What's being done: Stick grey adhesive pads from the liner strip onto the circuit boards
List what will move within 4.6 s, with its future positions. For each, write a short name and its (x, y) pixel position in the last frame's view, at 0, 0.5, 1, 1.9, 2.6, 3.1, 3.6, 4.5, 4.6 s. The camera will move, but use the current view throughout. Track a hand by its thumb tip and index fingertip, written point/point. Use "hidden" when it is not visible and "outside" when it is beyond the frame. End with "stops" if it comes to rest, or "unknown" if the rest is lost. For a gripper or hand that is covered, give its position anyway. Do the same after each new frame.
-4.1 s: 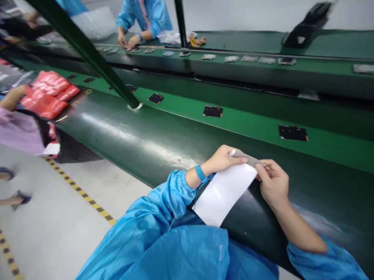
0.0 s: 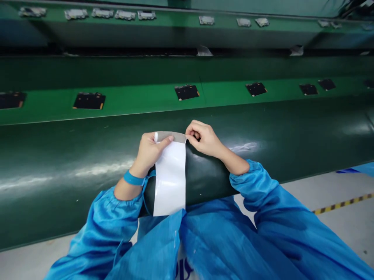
white liner strip with grey pads: (171, 173) (171, 174) (146, 179) (142, 199) (148, 201) (145, 207) (148, 207) (154, 193) (152, 191)
small grey adhesive pad: hidden (185, 133) (161, 115) (117, 106) (134, 103) (63, 106) (74, 105) hidden hidden
left hand: (175, 138)/(173, 138) (177, 139)/(174, 140) (152, 138)/(154, 140) (161, 154)/(166, 153) (167, 156)/(169, 155) (165, 162)/(166, 164) (167, 162)/(171, 161) (165, 153)/(166, 154) (161, 149)/(159, 152)
right hand: (187, 137)/(189, 139) (186, 135)/(185, 132) (157, 113)/(165, 101) (119, 103)/(111, 93) (130, 103)/(127, 86) (63, 106)/(65, 107) (78, 107)/(73, 104) (104, 107)/(110, 103) unknown

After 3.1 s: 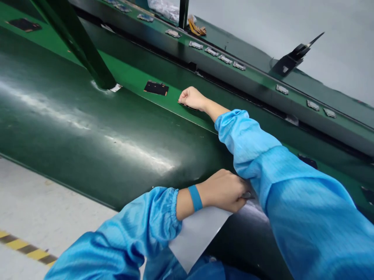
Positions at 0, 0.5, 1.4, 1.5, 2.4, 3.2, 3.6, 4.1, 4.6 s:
white liner strip with grey pads: (202, 231) (202, 233) (210, 220) (210, 217) (207, 197) (205, 187) (206, 187) (205, 189) (204, 195)
small grey adhesive pad: hidden hidden hidden hidden hidden hidden (233, 154) (235, 149) (212, 121)
left hand: (244, 198)/(239, 199) (245, 199)/(245, 200) (243, 188)/(241, 188) (242, 182)/(236, 183) (227, 157)/(225, 156) (225, 153)/(218, 154) (225, 154)/(218, 155) (227, 156)/(220, 157) (233, 162)/(231, 162)
right hand: (178, 102)/(181, 104) (185, 107)/(186, 105) (196, 115)/(201, 114) unknown

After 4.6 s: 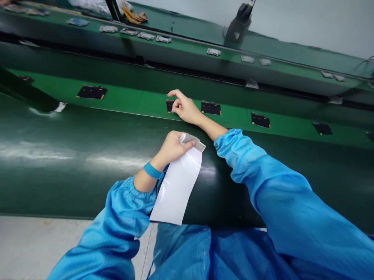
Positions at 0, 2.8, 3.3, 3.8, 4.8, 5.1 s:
white liner strip with grey pads: (178, 180) (198, 197) (194, 183) (177, 174) stops
left hand: (196, 142)/(196, 143) (217, 168)/(215, 164) (202, 145)/(198, 149) (185, 135)/(185, 136) (190, 139)/(185, 143) (190, 138)/(185, 142)
right hand: (176, 110)/(169, 98) (128, 106)/(132, 104) (176, 118)/(185, 123) (192, 134)/(189, 132) (192, 134)/(190, 133) (194, 132)/(193, 130)

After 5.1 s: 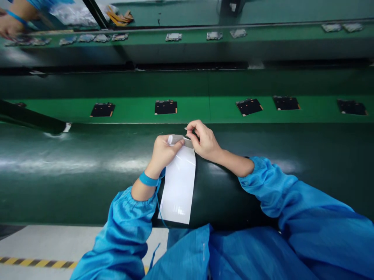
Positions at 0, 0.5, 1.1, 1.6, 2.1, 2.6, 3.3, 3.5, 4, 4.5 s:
white liner strip with grey pads: (178, 180) (180, 195) (195, 204) (195, 203) (193, 203) (189, 203) (190, 201) stops
small grey adhesive pad: (186, 128) (160, 114) (112, 113) (121, 113) (127, 114) (134, 114) (146, 113) (150, 112) hidden hidden
left hand: (185, 142)/(183, 145) (196, 152)/(191, 159) (212, 162)/(210, 161) (211, 161)/(209, 162) (211, 160)/(208, 161) (209, 160)/(203, 165) (207, 159)/(205, 164) stops
right hand: (190, 134)/(188, 132) (159, 112)/(158, 105) (113, 112)/(107, 106) (119, 113)/(116, 106) (133, 113)/(122, 108) (136, 113)/(125, 109) (148, 114)/(139, 107) (147, 113)/(142, 106) (150, 115)/(148, 109) (158, 114)/(155, 109)

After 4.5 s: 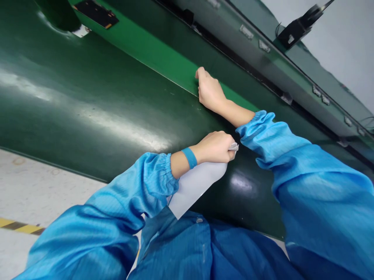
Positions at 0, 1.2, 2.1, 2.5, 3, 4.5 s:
white liner strip with grey pads: (198, 183) (206, 165) (210, 167) (209, 167) (208, 166) (211, 166)
black circuit board: (156, 43) (156, 43) (156, 43) (156, 43) hidden (266, 124)
small grey adhesive pad: hidden (233, 113) (238, 115) (235, 115) (239, 111) (253, 122)
left hand: (230, 152)/(225, 155) (239, 136)/(234, 111) (243, 134)/(234, 114) (243, 136)/(232, 115) (242, 136)/(232, 116) (243, 138)/(233, 118)
right hand: (194, 88)/(195, 81) (234, 115)/(231, 103) (238, 115)/(244, 101) (238, 113)/(239, 102) (237, 111)/(237, 102) (250, 123)/(255, 106)

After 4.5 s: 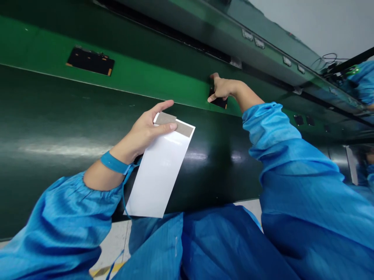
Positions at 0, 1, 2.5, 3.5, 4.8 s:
white liner strip with grey pads: (160, 167) (158, 186) (153, 184) (155, 160) (156, 165)
black circuit board: (219, 98) (114, 74) (150, 82) (173, 82) (173, 82)
small grey adhesive pad: (209, 100) (95, 73) hidden hidden hidden
left hand: (180, 125)/(173, 104) (184, 147)/(189, 137) (180, 141)/(185, 130) (164, 116)/(158, 119) (169, 123)/(164, 128)
right hand: (205, 102)/(206, 82) (99, 75)/(98, 73) (130, 90)/(137, 82) (173, 115)/(171, 114) (173, 117)/(168, 117)

